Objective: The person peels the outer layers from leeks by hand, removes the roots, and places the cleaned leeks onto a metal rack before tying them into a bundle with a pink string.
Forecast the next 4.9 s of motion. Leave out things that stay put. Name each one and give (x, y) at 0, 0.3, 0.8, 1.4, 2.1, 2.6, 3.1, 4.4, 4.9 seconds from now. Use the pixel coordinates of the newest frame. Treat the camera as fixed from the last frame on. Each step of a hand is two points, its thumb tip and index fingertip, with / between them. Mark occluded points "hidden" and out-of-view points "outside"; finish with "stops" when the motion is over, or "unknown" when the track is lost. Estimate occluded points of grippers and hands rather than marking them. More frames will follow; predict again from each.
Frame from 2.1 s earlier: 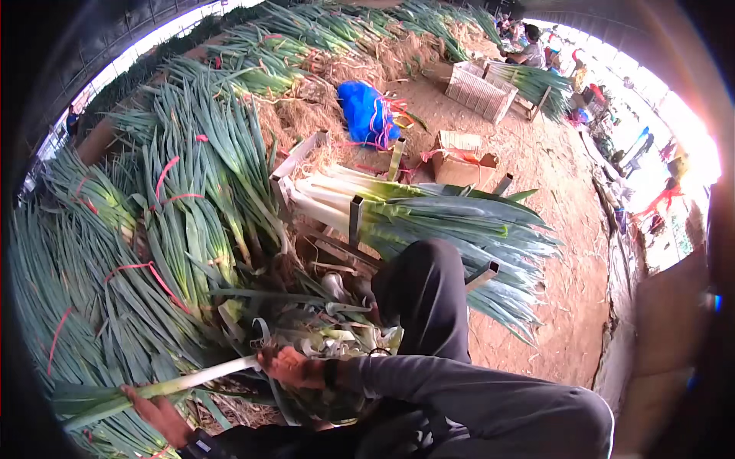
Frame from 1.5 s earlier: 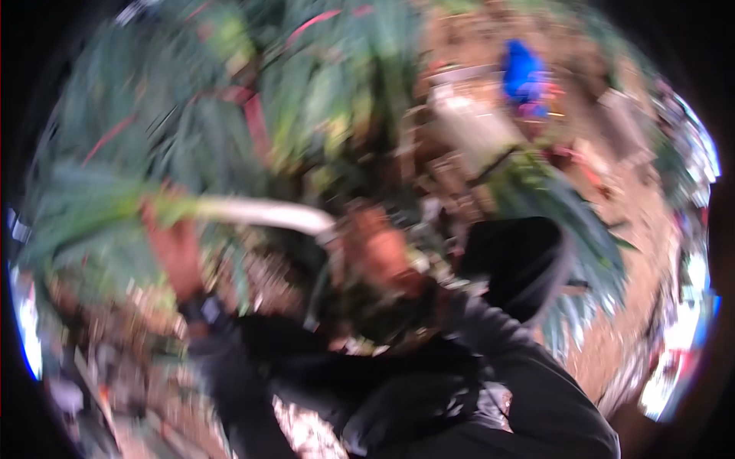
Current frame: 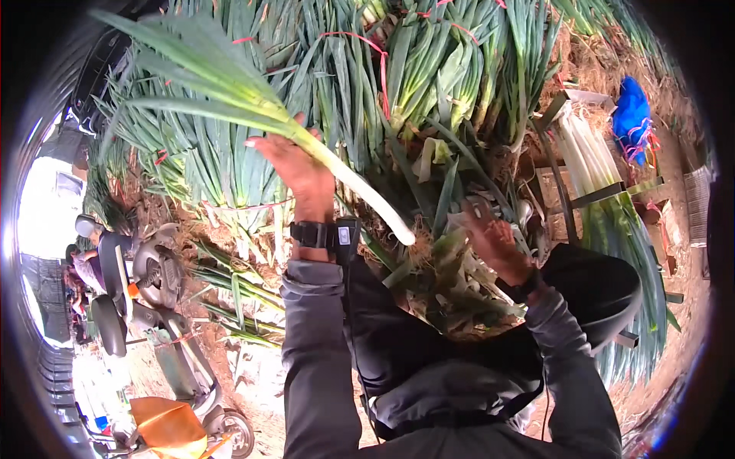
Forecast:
leek with long white stem: (299, 135) (322, 130) (345, 128) (351, 129) (316, 135) (293, 141) (328, 142) (274, 138) (495, 100)
left hand: (246, 142)/(273, 117) (302, 124)/(311, 117) (340, 109)/(328, 100) (349, 111)/(335, 97) (303, 110)/(287, 103) (282, 117)/(260, 121) (326, 117)/(309, 108) (244, 136)/(254, 127) (392, 123)/(415, 115)
right hand: (463, 221)/(460, 207) (379, 183)/(382, 160) (401, 216)/(398, 209) (397, 220)/(400, 208) (437, 244)/(436, 204) (451, 218)/(450, 197) (477, 217)/(475, 209) (475, 221)/(453, 204) (471, 95)/(461, 87)

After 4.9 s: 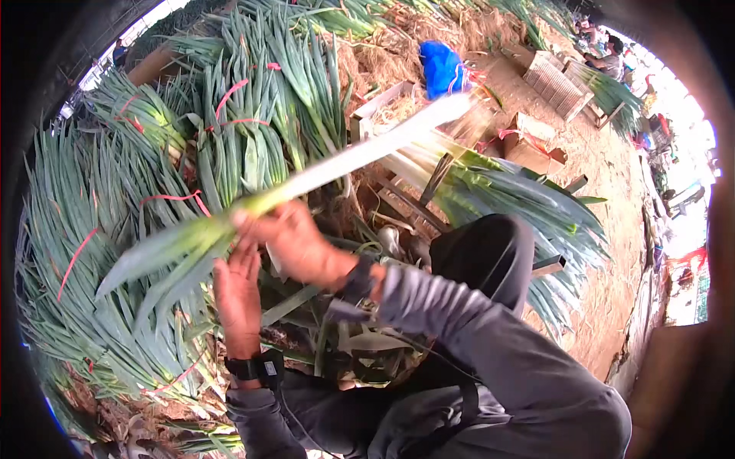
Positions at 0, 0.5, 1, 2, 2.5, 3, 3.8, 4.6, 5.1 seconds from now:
leek with long white stem: (264, 202) (530, 52) (479, 168) (477, 163) hidden hidden hidden hidden hidden
bunch of leek peelings and leaves: (350, 333) (350, 333) (350, 333) (350, 333) (350, 333) (371, 315) (370, 319) (325, 295) (229, 356)
left hand: (213, 266)/(231, 242) (269, 251)/(275, 244) (306, 258)/(308, 261) (321, 261)/(322, 260) (286, 311)/(288, 323) (336, 346)/(319, 343) (354, 326)/(340, 333) (347, 303)/(343, 282) (267, 256)/(263, 229)
right hand: (240, 217)/(234, 212) (523, 59)/(536, 56) (484, 179)/(490, 173) (484, 166)/(490, 168) (407, 160)/(401, 160) (366, 237)/(379, 221) (369, 282)/(366, 282) (354, 266)/(346, 268) (295, 205)/(273, 215)

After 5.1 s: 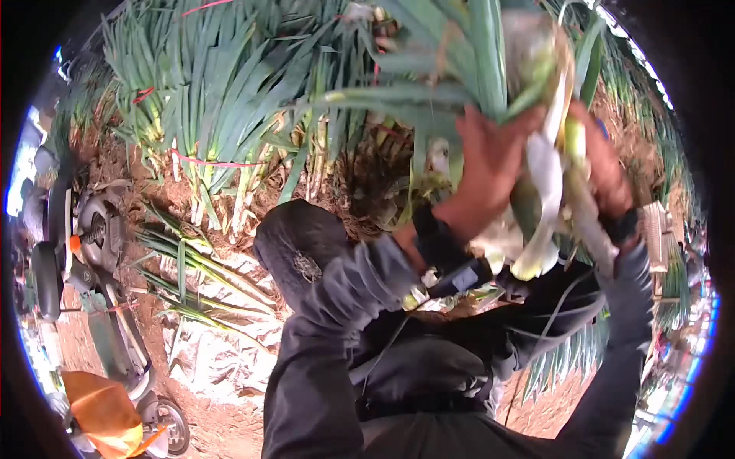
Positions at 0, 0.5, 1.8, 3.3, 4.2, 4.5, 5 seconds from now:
bunch of leek peelings and leaves: (517, 115) (448, 88) (378, 159) (426, 177) (496, 76) (479, 24) hidden
left hand: (534, 109)/(518, 99) (364, 125)/(378, 117) (364, 189)/(371, 189) (418, 160)/(393, 167) (534, 53)/(489, 31) outside outside
right hand: (569, 107)/(539, 99) (406, 81)/(426, 55) (374, 191)/(389, 155) (448, 199)/(427, 192) (546, 127)/(526, 120) (516, 79)/(512, 64) outside

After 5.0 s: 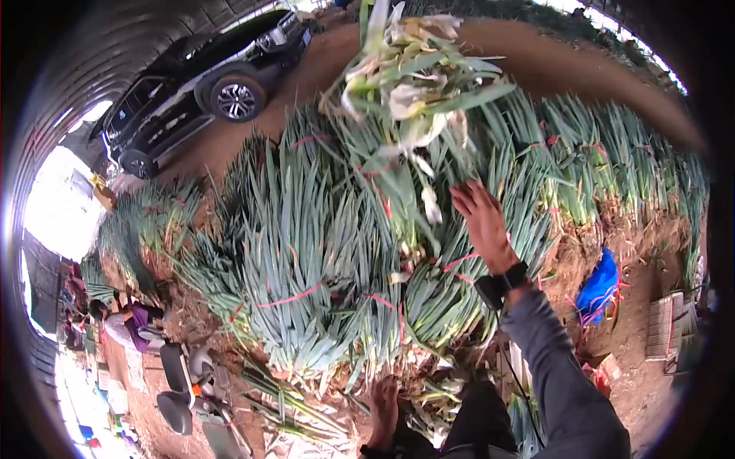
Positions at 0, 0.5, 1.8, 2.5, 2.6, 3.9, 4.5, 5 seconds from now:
leek with thick leafy top: hidden hidden hidden (389, 353) (387, 355) (403, 372) (438, 392) (421, 398)
left hand: (392, 384)/(389, 379) (396, 406)/(399, 402) (393, 398)/(397, 396) (362, 393)/(370, 387) (359, 397)/(366, 390) (390, 376)/(389, 367) (440, 402)/(440, 394) (418, 397)/(419, 390)
right hand: (481, 187)/(466, 180) (443, 377)/(445, 370) (413, 379)/(418, 373) (388, 361)/(389, 356) (391, 362)/(391, 358) (421, 413)/(424, 395) (435, 421)/(445, 414) (425, 407)/(427, 403)

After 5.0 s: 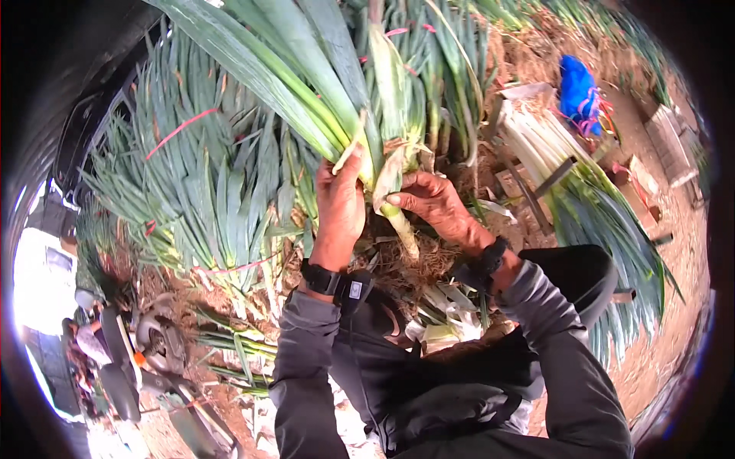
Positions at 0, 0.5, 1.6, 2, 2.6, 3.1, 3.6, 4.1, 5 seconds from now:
leek with thick leafy top: (370, 170) (336, 170) (337, 166) (343, 171) (352, 160) (347, 168) (331, 179) (324, 180) (354, 191)
left hand: (355, 154)/(352, 139) (324, 149)/(315, 136) (317, 156)/(320, 141) (334, 156)/(334, 143) (342, 163)/(347, 151) (342, 168)/(343, 158) (321, 159)/(309, 151) (320, 161)/(308, 147) (333, 166)/(329, 144)
right hand: (393, 200)/(395, 195) (379, 208)/(376, 184) (353, 192)/(352, 168) (360, 192)/(361, 168) (372, 197)/(375, 177) (379, 209)/(366, 181) (404, 250)/(393, 232) (406, 239)/(402, 222) (377, 220)/(380, 211)

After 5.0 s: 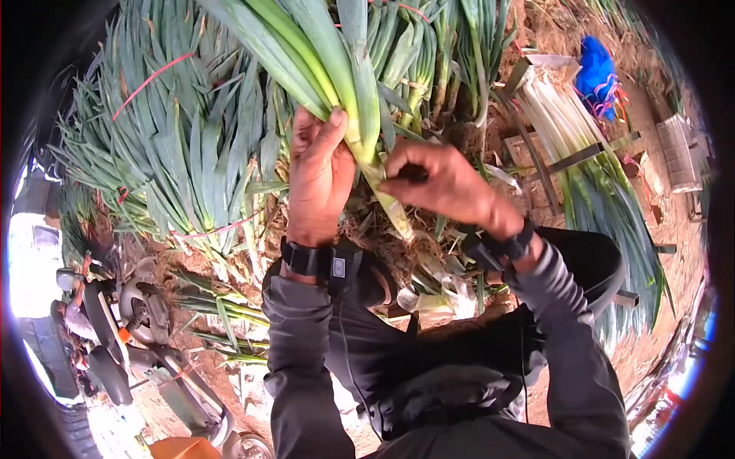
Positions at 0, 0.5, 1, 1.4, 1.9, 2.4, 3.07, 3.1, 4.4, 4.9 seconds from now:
leek with thick leafy top: (362, 149) (325, 136) (254, 138) (239, 120) (261, 138) (194, 165) (190, 157) (193, 152) (252, 160) (274, 126)
left hand: (336, 116)/(332, 88) (286, 105)/(259, 94) (214, 118)/(199, 114) (227, 107)/(226, 104) (251, 123)/(254, 121) (174, 157)/(180, 155) (173, 150)/(176, 147) (174, 148)/(176, 145) (223, 153)/(241, 147) (258, 125)/(260, 121)
right hand: (387, 187)/(392, 176) (405, 202)/(413, 192) (414, 222)/(415, 199) (377, 209)/(377, 193) (435, 232)/(433, 223) (416, 228)/(412, 202) (445, 239)/(440, 238) (449, 242)/(447, 244) (502, 306)/(485, 282) (438, 212)/(433, 186)

